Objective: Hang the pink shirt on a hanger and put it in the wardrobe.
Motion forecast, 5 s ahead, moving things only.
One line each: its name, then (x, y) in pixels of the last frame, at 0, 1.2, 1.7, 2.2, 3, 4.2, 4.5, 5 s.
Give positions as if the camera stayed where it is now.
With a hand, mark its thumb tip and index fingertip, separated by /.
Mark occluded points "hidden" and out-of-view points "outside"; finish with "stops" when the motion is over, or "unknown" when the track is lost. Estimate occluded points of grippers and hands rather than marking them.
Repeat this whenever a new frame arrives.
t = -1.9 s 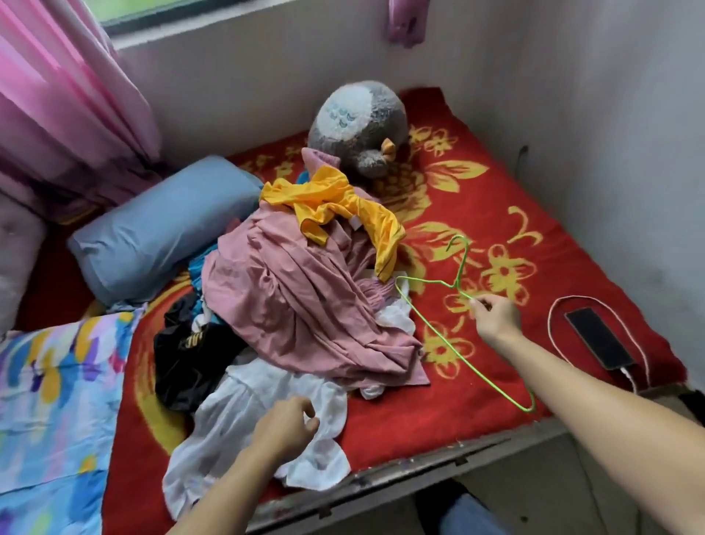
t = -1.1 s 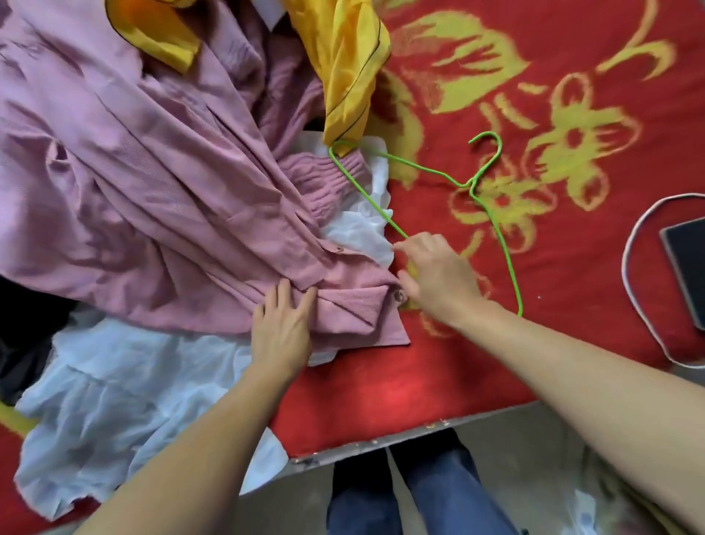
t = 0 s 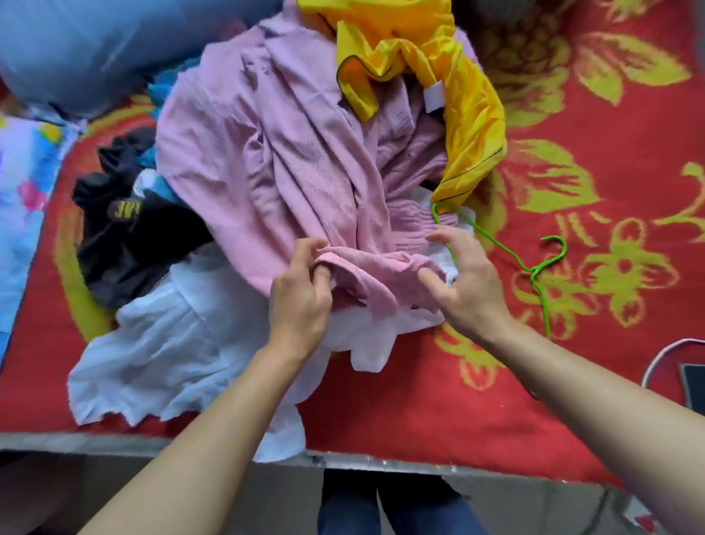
pink button-up shirt: (297, 182) outside outside (297, 496) (349, 364) (348, 364) (336, 372) (334, 378)
lime green wire hanger: (518, 276) (518, 276) (518, 276) (518, 276) (518, 276) (406, 255) (325, 277) (312, 283)

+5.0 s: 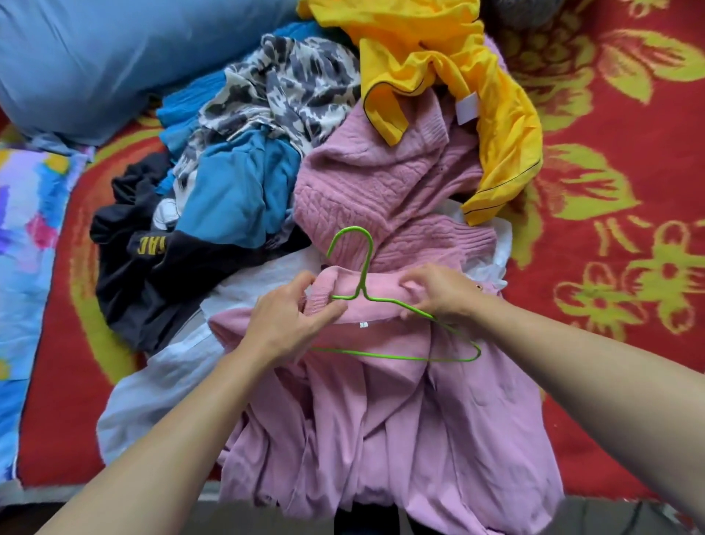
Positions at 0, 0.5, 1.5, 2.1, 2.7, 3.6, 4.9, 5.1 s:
pink button-up shirt: (386, 414) (383, 412) (366, 383) (352, 406) (343, 396) hidden hidden hidden
lime green wire hanger: (363, 320) (355, 316) (337, 291) (341, 286) (331, 282) hidden hidden hidden
left hand: (343, 303)/(317, 303) (335, 291)/(312, 314) (303, 264)/(272, 279) (295, 255)/(285, 279) (251, 262)/(253, 279) unknown
right hand: (403, 315)/(402, 290) (445, 310)/(450, 308) (511, 252)/(494, 243) (358, 284)/(361, 243) (347, 233)/(355, 242) unknown

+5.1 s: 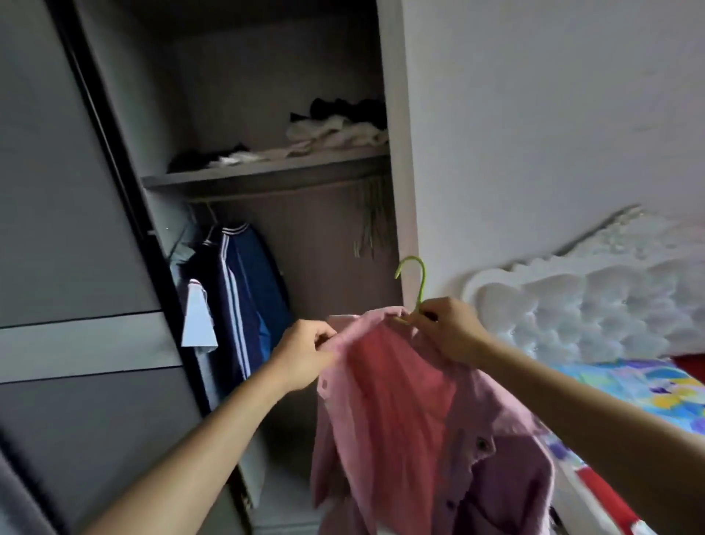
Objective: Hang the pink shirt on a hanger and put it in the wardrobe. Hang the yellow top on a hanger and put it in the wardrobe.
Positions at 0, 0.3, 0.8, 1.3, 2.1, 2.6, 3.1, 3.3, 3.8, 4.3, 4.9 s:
pink button-up shirt: (413, 436) (350, 404) (335, 331) (295, 285) (246, 285) (250, 252) (250, 252) (250, 252) (250, 252) hidden hidden
lime green wire hanger: (410, 329) (338, 313) (314, 269) (276, 215) (242, 214) (244, 217) (244, 217) (244, 217) hidden hidden hidden
green wire hanger: hidden hidden (359, 214) (359, 214) (359, 214) (359, 214) (358, 222) (352, 210) (336, 277) (403, 498) outside
left hand: (336, 359)/(343, 350) (298, 325)/(291, 294) (285, 293)/(285, 298) (231, 255)/(230, 255) (214, 235)/(215, 233) (267, 222)/(268, 222) (308, 236)/(309, 235) (307, 241)/(308, 240) (325, 285)/(326, 285) (377, 413)/(380, 416) (567, 534)/(561, 531)
right hand: (407, 314)/(431, 333) (329, 293)/(333, 302) (312, 256)/(311, 261) (274, 219)/(272, 222) (243, 222)/(240, 222) (310, 201)/(312, 201) (357, 216)/(365, 211) (348, 204)/(357, 202) (337, 272)/(343, 272) (419, 494)/(421, 490) outside

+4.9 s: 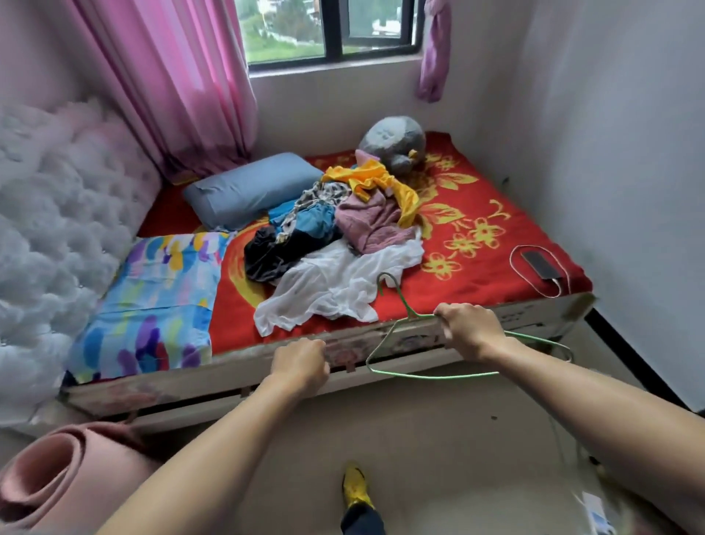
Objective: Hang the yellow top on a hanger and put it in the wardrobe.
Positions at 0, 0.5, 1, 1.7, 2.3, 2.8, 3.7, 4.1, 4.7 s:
green wire hanger: (441, 342) (447, 228) (450, 213) (447, 254) (452, 256) stops
yellow polo top with white collar: (374, 182) (374, 182) (374, 182) (374, 182) (376, 180) (386, 218) (394, 237) (386, 251) (387, 254)
left hand: (324, 359)/(320, 364) (350, 247)/(346, 250) (383, 218)/(379, 222) (379, 227)/(376, 227) (366, 222)/(363, 215) (380, 213)/(378, 217) (390, 233)/(385, 221) (365, 259)/(365, 254) (382, 228)/(381, 228)
right hand: (441, 317)/(439, 317) (462, 211)/(461, 214) (461, 194)/(460, 198) (444, 233)/(448, 231) (405, 204)/(405, 203) (417, 266)/(415, 269) (435, 267)/(430, 271) (418, 255)/(418, 254) (413, 255)/(412, 257)

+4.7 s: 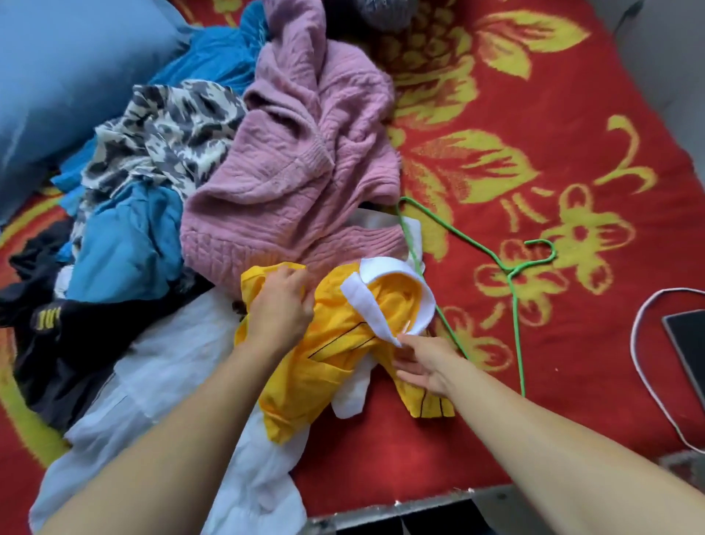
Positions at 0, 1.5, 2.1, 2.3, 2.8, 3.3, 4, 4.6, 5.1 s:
green wire hanger: (485, 292) (485, 292) (485, 292) (485, 292) (485, 292) (485, 292) (485, 292) (468, 264) (361, 170)
yellow polo top with white collar: (331, 342) outside hidden hidden hidden outside (304, 400) (317, 399) (307, 406)

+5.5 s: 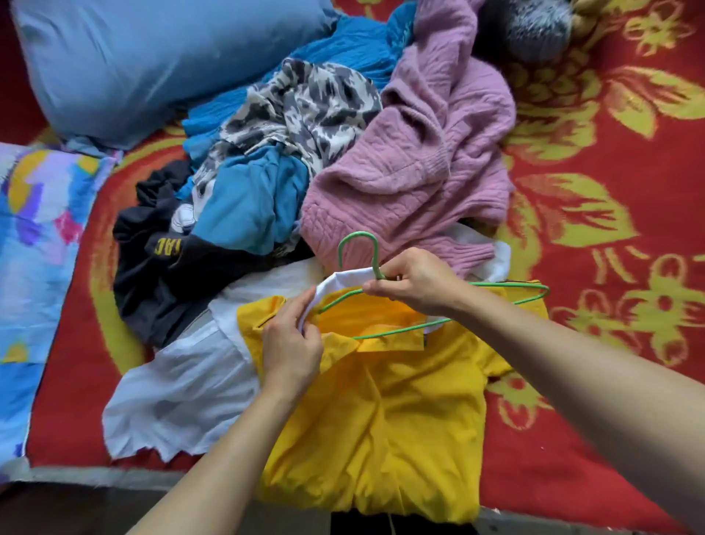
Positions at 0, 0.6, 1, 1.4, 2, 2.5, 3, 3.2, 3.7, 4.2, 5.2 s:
green wire hanger: (386, 303) (374, 325) (351, 337) (344, 345) (351, 380) (327, 371) (288, 357) (299, 360) (317, 333) (375, 299) hidden
yellow polo top with white collar: (380, 408) (358, 420) (351, 430) (338, 434) (354, 429) (354, 434) (347, 425) (351, 429) (348, 434) (324, 439) hidden
left hand: (309, 328)/(318, 288) (267, 312)/(271, 310) (289, 329)/(292, 328) (287, 341)/(268, 339) (358, 392)/(327, 362) (310, 364)/(285, 376) (276, 332)/(252, 370) (293, 337)/(273, 375) (307, 325)/(296, 340) (222, 319)/(234, 330) unknown
right hand: (363, 286)/(401, 295) (335, 303)/(360, 307) (305, 316)/(316, 327) (320, 297)/(322, 309) (367, 329)/(391, 322) (432, 347)/(428, 358) (441, 348)/(435, 359) (452, 308)/(461, 329) (393, 359)/(409, 352) (404, 291)/(412, 295) unknown

